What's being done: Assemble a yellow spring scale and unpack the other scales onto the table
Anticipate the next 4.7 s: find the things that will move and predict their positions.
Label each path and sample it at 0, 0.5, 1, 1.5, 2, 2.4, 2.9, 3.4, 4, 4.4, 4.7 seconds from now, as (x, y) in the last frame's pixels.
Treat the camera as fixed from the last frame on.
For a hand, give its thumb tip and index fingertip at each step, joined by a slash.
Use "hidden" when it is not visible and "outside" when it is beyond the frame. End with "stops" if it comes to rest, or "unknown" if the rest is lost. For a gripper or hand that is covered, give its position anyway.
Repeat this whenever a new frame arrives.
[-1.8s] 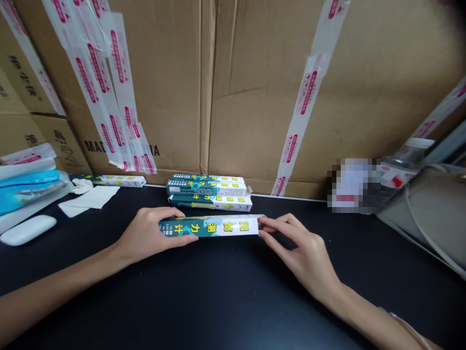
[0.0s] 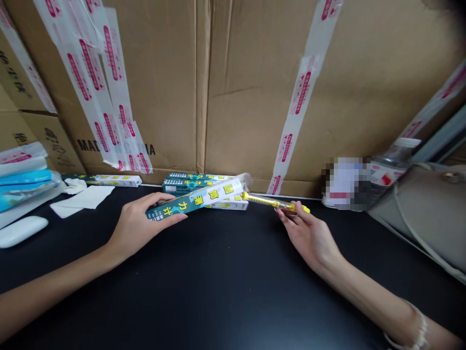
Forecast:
teal and white scale box: (197, 199) (197, 194) (199, 199) (204, 213) (202, 202) (208, 205) (210, 208) (209, 206) (206, 204) (210, 206) (199, 194)
yellow spring scale: (275, 203) (266, 208) (243, 226) (233, 233) (231, 236) (231, 236) (230, 237) (234, 229) (236, 227) (241, 221) (241, 222)
left hand: (186, 213)/(175, 200) (184, 210)/(174, 199) (186, 214)/(176, 202) (191, 225)/(180, 209) (184, 214)/(182, 204) (179, 223)/(198, 225) (194, 265)/(186, 233) (188, 232)/(185, 234) (190, 234)/(187, 231) (189, 235)/(189, 231) (191, 231)/(190, 220)
right hand: (295, 203)/(293, 204) (285, 204)/(285, 204) (266, 219)/(264, 211) (255, 234)/(256, 226) (253, 237)/(248, 225) (250, 240)/(243, 228) (250, 241)/(243, 229) (253, 231)/(245, 223) (256, 227)/(248, 222) (261, 224)/(253, 218) (260, 222)/(252, 218)

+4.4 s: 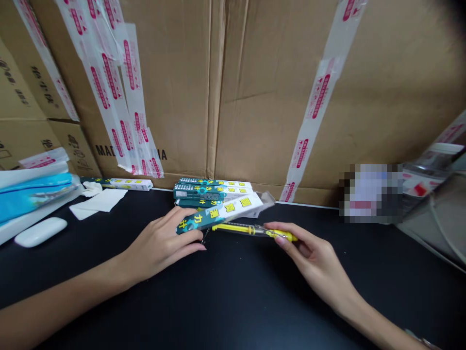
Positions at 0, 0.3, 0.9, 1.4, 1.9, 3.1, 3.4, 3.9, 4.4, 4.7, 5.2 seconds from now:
teal and white scale box: (220, 213) (209, 200) (214, 203) (215, 204) (233, 225) (279, 186) (286, 186) (281, 184) (275, 191) (272, 194) (252, 197)
yellow spring scale: (253, 230) (252, 231) (248, 240) (247, 242) (261, 250) stops
teal and white scale box: (208, 193) (208, 193) (208, 193) (208, 193) (208, 193) (208, 193) (208, 193) (215, 193) (190, 199) (178, 202) (174, 202)
teal and white scale box: (220, 206) (220, 206) (220, 206) (220, 206) (220, 206) (220, 206) (220, 206) (224, 208) (202, 213) (185, 219) (181, 219)
teal and white scale box: (214, 184) (214, 184) (214, 184) (214, 184) (214, 184) (214, 184) (214, 184) (208, 181) (187, 186) (169, 188) (175, 191)
left hand: (199, 242)/(198, 239) (201, 239)/(200, 226) (199, 238)/(198, 234) (202, 242)/(201, 234) (196, 237)/(222, 240) (205, 216)/(208, 179) (209, 216)/(213, 182) (256, 218)/(262, 197) (228, 221)/(237, 202) (213, 227)/(231, 190) (185, 214)/(192, 193)
right hand: (275, 235)/(266, 227) (274, 233)/(265, 227) (269, 238)/(261, 234) (269, 243)/(259, 237) (263, 253)/(275, 222) (306, 211)/(301, 205) (309, 206)/(307, 201) (308, 206)/(307, 199) unknown

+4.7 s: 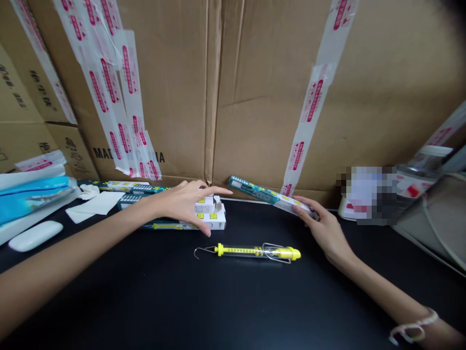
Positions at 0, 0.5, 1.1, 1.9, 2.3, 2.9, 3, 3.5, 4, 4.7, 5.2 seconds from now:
teal and white scale box: (269, 196) (250, 200) stops
teal and white scale box: (175, 204) (172, 205) (167, 208) (186, 241) (186, 245) (187, 252) (188, 256) (184, 243) (179, 238) (153, 207) (152, 204)
yellow spring scale: hidden hidden hidden hidden hidden hidden hidden (253, 251) (252, 258) (249, 241) (233, 270)
left hand: (210, 230)/(228, 193) (182, 217)/(189, 196) (177, 219)/(187, 203) (190, 247)/(202, 236) (194, 255)/(203, 239) (195, 263)/(205, 248) (197, 266)/(207, 251) (194, 254)/(202, 238) (190, 245)/(200, 235) (163, 212)/(170, 199) (161, 210)/(167, 195)
right hand: (295, 204)/(295, 199) (282, 208)/(282, 204) (274, 251)/(267, 235) (256, 264)/(249, 256) (261, 261)/(254, 267) (256, 266)/(248, 262) (255, 267)/(248, 267) (265, 255)/(255, 249) (258, 269)/(250, 249) (285, 243)/(275, 236) (274, 264)/(258, 255)

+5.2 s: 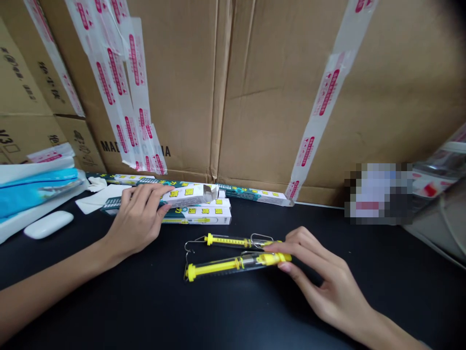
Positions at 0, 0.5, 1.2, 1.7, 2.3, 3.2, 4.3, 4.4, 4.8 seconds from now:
teal and white scale box: (159, 197) (160, 201) (206, 256) (262, 196) (254, 185) stops
yellow spring scale: (239, 263) (242, 267) (243, 268) (243, 270) (243, 270) (244, 262) (244, 253) stops
left hand: (167, 203)/(173, 188) (172, 207)/(177, 192) (207, 260)/(221, 251) (195, 234)/(197, 222) (206, 286)/(212, 256) (201, 254)/(209, 243) (186, 228)/(195, 213) (188, 232)/(195, 214) (185, 230)/(170, 208)
right hand: (281, 259)/(265, 250) (282, 269)/(272, 265) (261, 289)/(253, 256) (305, 213)/(304, 199) (288, 195)/(285, 188) (273, 275)/(264, 264) (265, 258)/(259, 235) stops

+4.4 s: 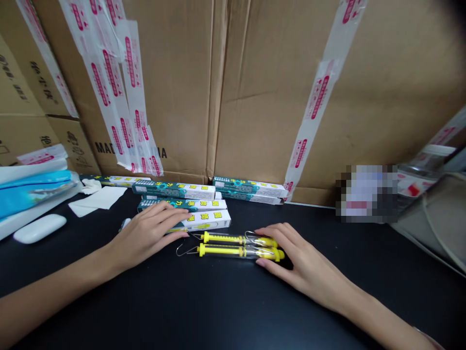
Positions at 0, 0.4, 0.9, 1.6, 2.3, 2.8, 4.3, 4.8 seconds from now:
teal and white scale box: (182, 221) (184, 222) (187, 224) (187, 229) (188, 229) (189, 229) (226, 227) (227, 224)
left hand: (185, 233)/(192, 216) (182, 232)/(167, 210) (172, 246)/(174, 214) (144, 229)/(169, 206) (137, 232)/(165, 209) (141, 233)/(165, 213) (172, 215)/(174, 208) (174, 225)/(173, 200)
right hand: (261, 258)/(256, 236) (261, 259)/(256, 237) (261, 258)/(255, 239) (261, 257)/(255, 239) (262, 258)/(255, 241) (263, 261)/(254, 228) (271, 240)/(269, 227) (271, 241)/(269, 224)

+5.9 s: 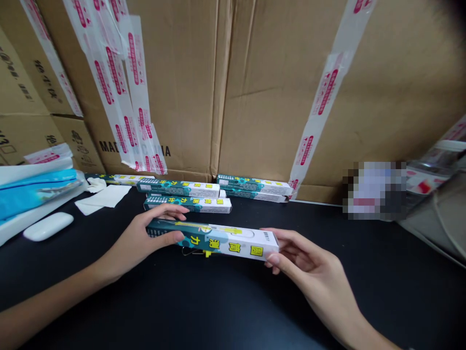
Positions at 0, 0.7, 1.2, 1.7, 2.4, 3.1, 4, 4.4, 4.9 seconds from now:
teal and white scale box: (213, 239) (210, 234) (208, 234) (207, 234) (205, 232) (211, 242) (180, 202) stops
yellow spring scale: hidden hidden hidden hidden hidden hidden (272, 213) (259, 222) (264, 217)
left hand: (187, 230)/(187, 214) (185, 223)/(186, 221) (184, 221)/(184, 221) (184, 221)/(184, 221) (182, 221)/(180, 225) (186, 231)/(188, 229) (159, 198)/(157, 201) (160, 197)/(159, 201) (163, 199)/(162, 202)
right hand: (265, 251)/(261, 235) (286, 236)/(271, 219) (277, 246)/(272, 239) (277, 244)/(274, 253) (282, 244)/(265, 237) (274, 244)/(272, 247) (305, 208)/(300, 206) (287, 214)/(282, 209) (295, 213)/(292, 201)

